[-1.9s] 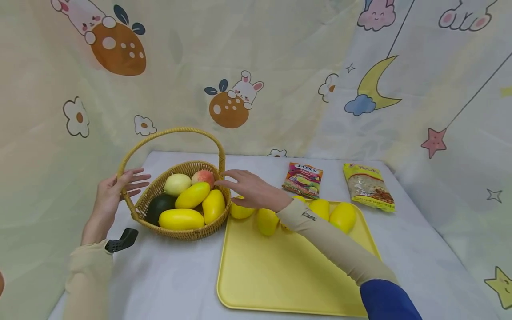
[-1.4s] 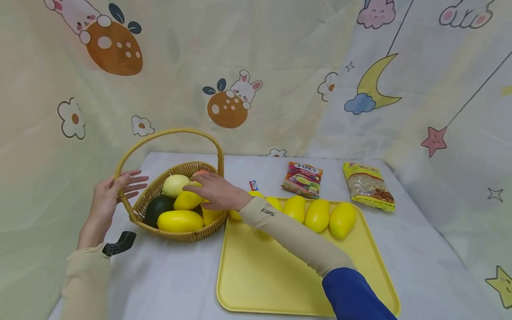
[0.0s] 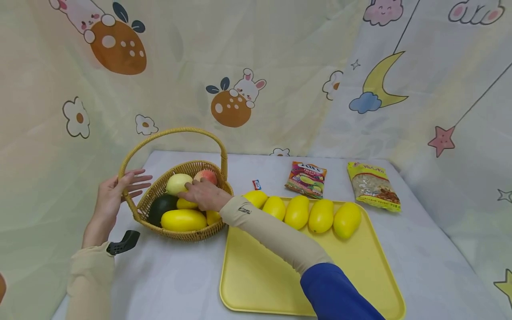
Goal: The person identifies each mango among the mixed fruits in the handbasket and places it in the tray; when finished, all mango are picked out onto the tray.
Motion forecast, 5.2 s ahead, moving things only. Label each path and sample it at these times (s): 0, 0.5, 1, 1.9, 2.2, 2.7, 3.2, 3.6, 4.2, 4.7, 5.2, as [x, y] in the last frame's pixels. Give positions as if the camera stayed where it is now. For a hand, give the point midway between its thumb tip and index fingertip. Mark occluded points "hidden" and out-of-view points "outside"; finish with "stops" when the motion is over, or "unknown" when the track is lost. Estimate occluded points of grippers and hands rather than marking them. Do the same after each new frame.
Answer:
yellow mango: [191, 198] [193, 197] [202, 193] [240, 225] [244, 241] [242, 258] [247, 258] stops
right hand: [187, 198] [191, 198] [204, 193] [242, 229] [245, 244] [242, 259] [244, 262] [236, 249] [198, 212] [176, 221] [173, 222]

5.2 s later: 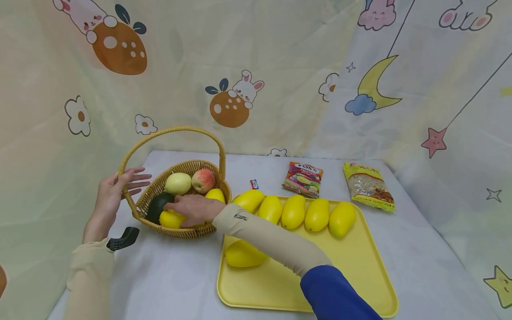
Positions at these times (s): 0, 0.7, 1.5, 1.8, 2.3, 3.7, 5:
yellow mango: [180, 218] [179, 217] [186, 204] [213, 204] [255, 213] [280, 252] [281, 250]
right hand: [172, 220] [170, 220] [180, 205] [208, 203] [250, 211] [274, 243] [254, 212]

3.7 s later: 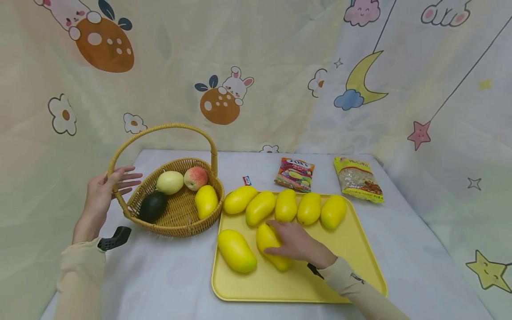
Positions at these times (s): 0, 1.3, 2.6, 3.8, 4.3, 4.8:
yellow mango: [206, 202] [206, 202] [200, 202] [198, 207] [194, 202] [204, 196]
right hand: [267, 238] [246, 208] [201, 198] [196, 208] [193, 204] [204, 199]

